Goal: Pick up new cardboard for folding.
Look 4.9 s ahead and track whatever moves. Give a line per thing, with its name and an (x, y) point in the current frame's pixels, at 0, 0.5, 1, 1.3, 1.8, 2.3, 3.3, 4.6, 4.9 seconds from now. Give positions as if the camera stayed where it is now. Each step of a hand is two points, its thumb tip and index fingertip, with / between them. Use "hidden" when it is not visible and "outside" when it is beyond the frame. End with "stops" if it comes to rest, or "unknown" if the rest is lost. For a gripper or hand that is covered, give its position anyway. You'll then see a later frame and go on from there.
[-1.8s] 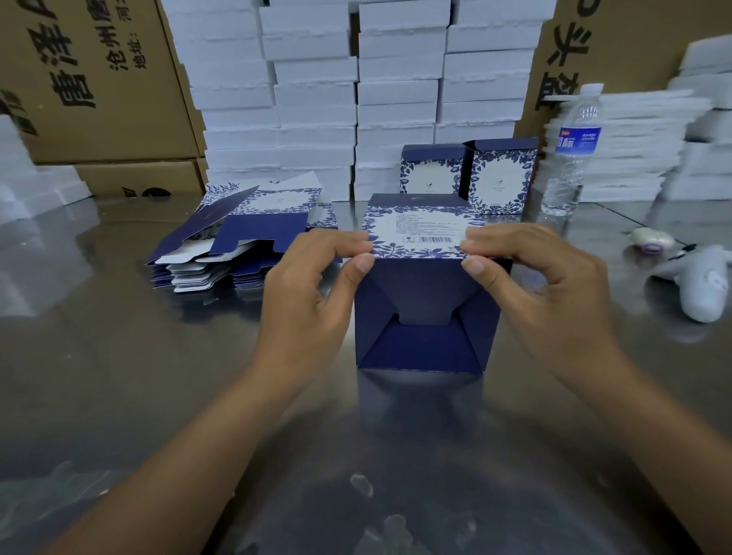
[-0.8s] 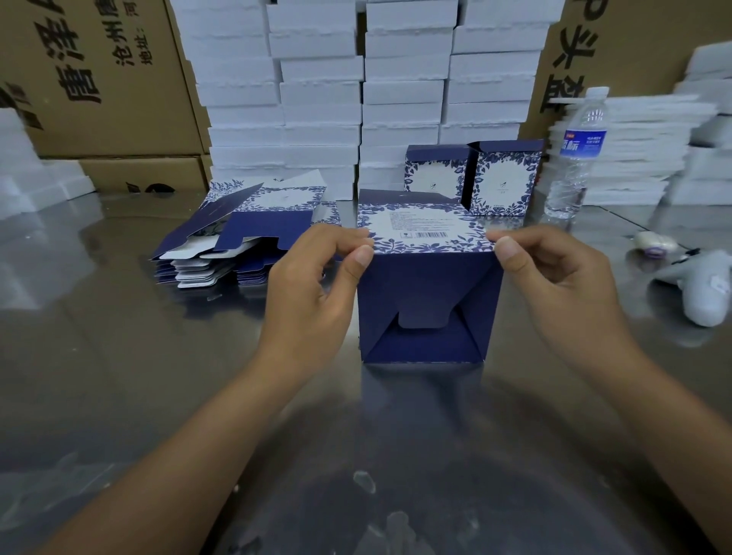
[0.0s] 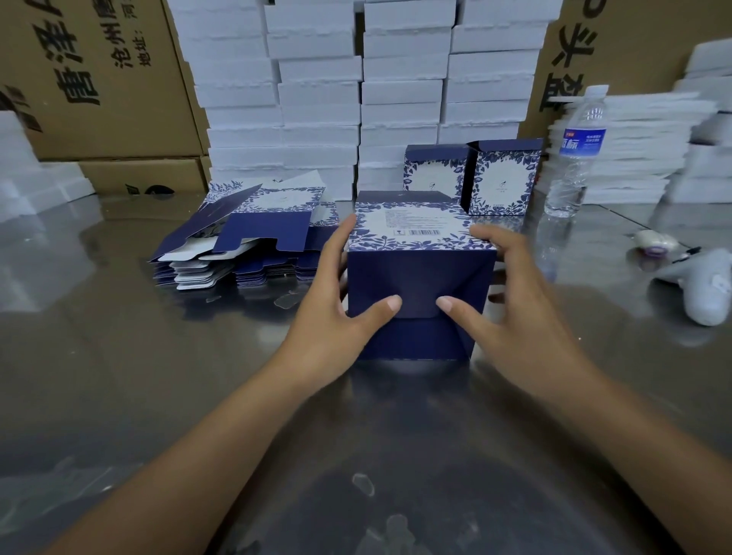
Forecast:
navy and white floral box: (416, 277) (425, 280) (418, 278) (398, 276) (408, 262) (427, 249) (434, 231) (424, 223) (415, 213)
left hand: (400, 296)/(364, 210) (399, 287)/(374, 228) (380, 281)/(359, 208) (348, 256)/(341, 205) (327, 251)/(353, 241) (330, 264)/(352, 260) (428, 330)/(361, 197) (406, 323)/(349, 198) (403, 327)/(346, 192)
right hand: (437, 299)/(466, 231) (446, 288)/(479, 233) (498, 232)/(485, 229) (453, 282)/(456, 276) (472, 264)/(475, 258) (507, 239)/(478, 234) (394, 341)/(422, 324) unknown

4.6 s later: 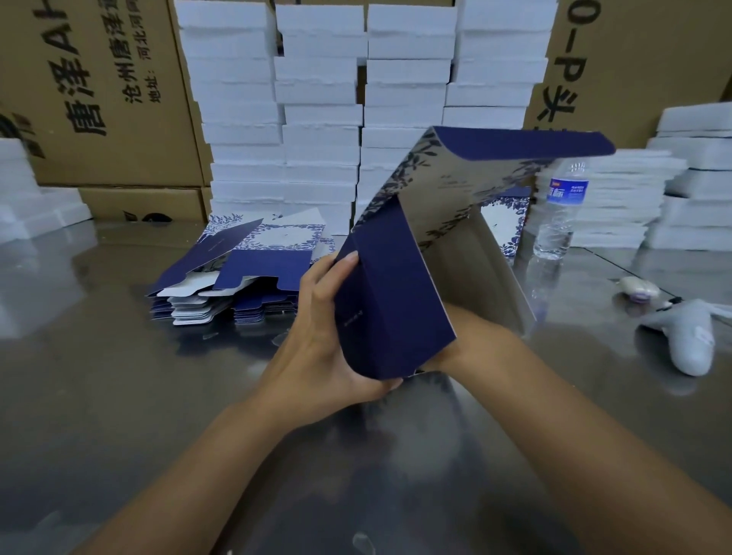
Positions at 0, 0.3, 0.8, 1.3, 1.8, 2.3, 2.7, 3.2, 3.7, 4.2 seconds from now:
navy and white floral box: (426, 275) (417, 266) (383, 294) (406, 330) (395, 324) (391, 326) (391, 332) (363, 337) (372, 340) (385, 357)
left hand: (406, 372)/(355, 249) (404, 375)/(352, 244) (409, 370)/(337, 247) (368, 298)/(391, 277) (363, 288)/(371, 317) (337, 276)/(353, 303) (321, 272)/(338, 295) (275, 263)/(301, 279) (293, 263)/(317, 252) (309, 267)/(335, 253)

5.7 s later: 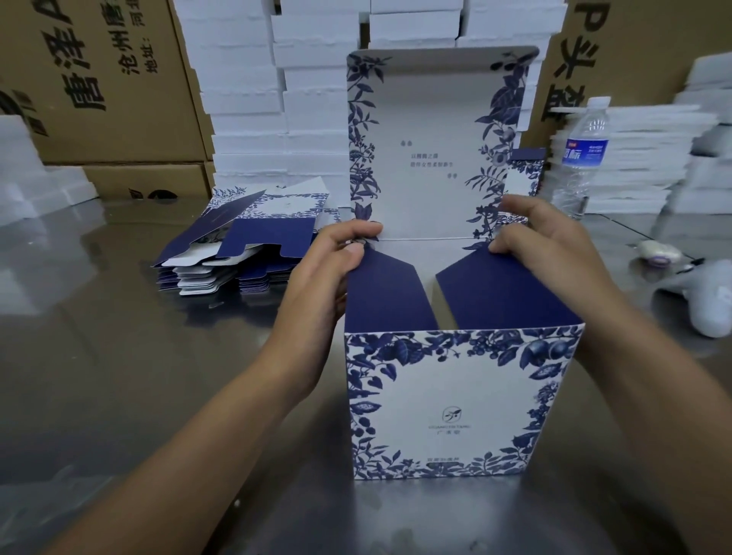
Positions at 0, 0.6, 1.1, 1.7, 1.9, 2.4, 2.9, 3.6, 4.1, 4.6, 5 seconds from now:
navy and white floral box: (448, 349) (450, 348) (445, 356) (472, 383) (469, 382) (466, 383) (462, 383) (454, 381) (455, 384) (410, 313) (410, 304)
left hand: (359, 245)/(392, 233) (360, 234)/(343, 232) (356, 245)/(378, 245) (429, 262)/(434, 263) (462, 247)/(450, 265) (424, 250)/(429, 267) (405, 240)/(404, 274) (374, 228)/(353, 268) (451, 270)/(429, 246) (421, 293)/(413, 275) (416, 264)/(411, 251)
right hand: (484, 239)/(478, 217) (482, 237)/(482, 227) (491, 196)/(467, 248) (460, 262)/(438, 270) (459, 261)/(446, 267) (451, 252)/(446, 265) (462, 244)/(464, 263) (478, 233)/(502, 263) (476, 227)/(512, 266) (476, 212)/(455, 221) (424, 253)/(427, 247)

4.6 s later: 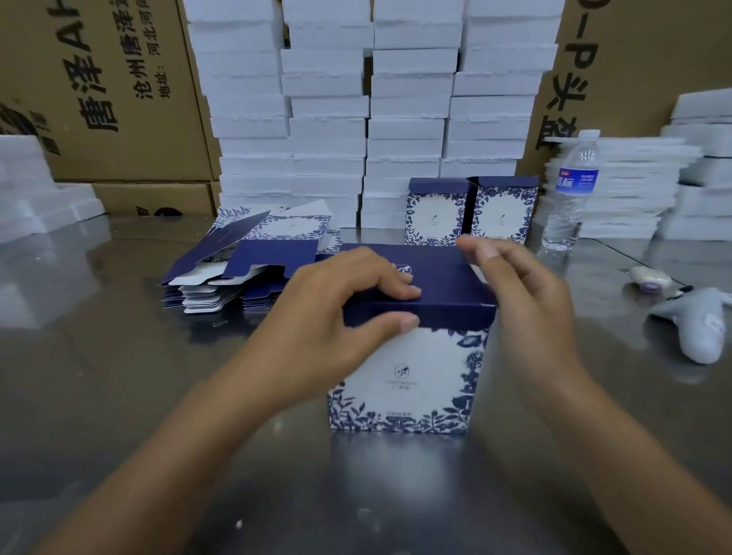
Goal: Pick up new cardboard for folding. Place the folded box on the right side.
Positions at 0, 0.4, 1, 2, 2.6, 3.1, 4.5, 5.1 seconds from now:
navy and white floral box: (409, 338) (410, 329) (402, 330) (402, 323) (402, 318) (397, 269) hidden (384, 202)
left hand: (420, 319)/(413, 302) (416, 290)/(411, 278) (375, 279)/(376, 280) (356, 275)/(349, 276) (349, 270)/(349, 273) (351, 300)/(364, 292) unknown
right hand: (472, 243)/(453, 252) (423, 282)/(426, 275) (430, 283)/(429, 274) (453, 272)/(447, 275) (457, 275)/(447, 262) (405, 279)/(414, 224) unknown

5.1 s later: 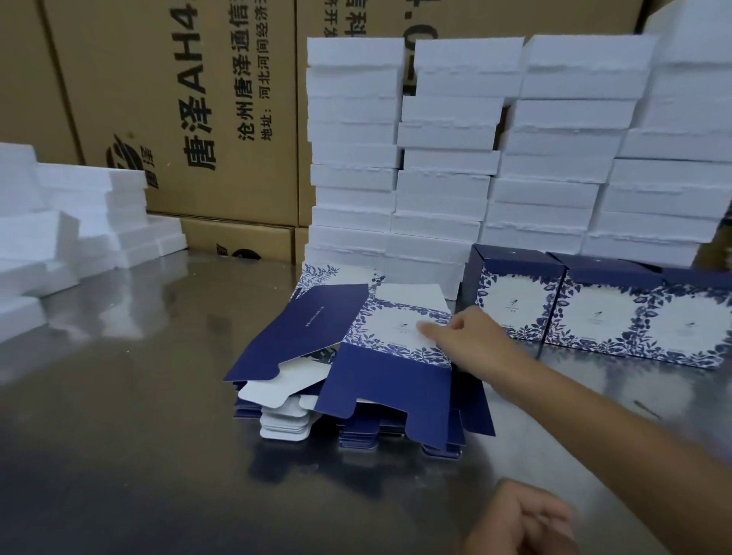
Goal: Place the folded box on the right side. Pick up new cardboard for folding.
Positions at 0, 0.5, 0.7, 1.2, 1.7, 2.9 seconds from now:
navy and white floral cardboard blank: hidden hidden hidden (696, 529) (654, 503) outside

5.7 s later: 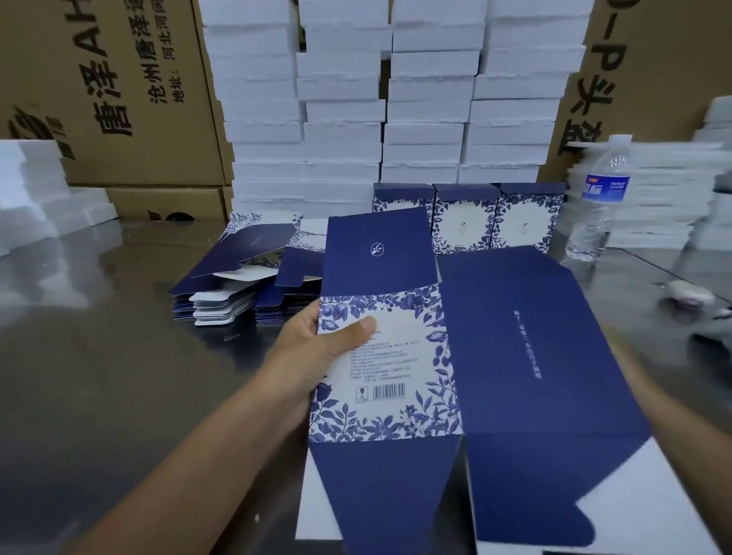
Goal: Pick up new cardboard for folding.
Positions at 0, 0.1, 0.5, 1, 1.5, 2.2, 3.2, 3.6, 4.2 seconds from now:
navy and white floral cardboard blank: (452, 372) (448, 377) (448, 373) (441, 369) (430, 335) (424, 315) (432, 286) (428, 289) (439, 306)
left hand: (378, 333)/(368, 304) (377, 334)/(368, 303) (349, 296)/(363, 307) (314, 293)/(338, 323) (314, 293)/(344, 311) (317, 291)/(345, 306) (327, 289)/(359, 309) (330, 296)/(357, 309) (373, 344)/(387, 304)

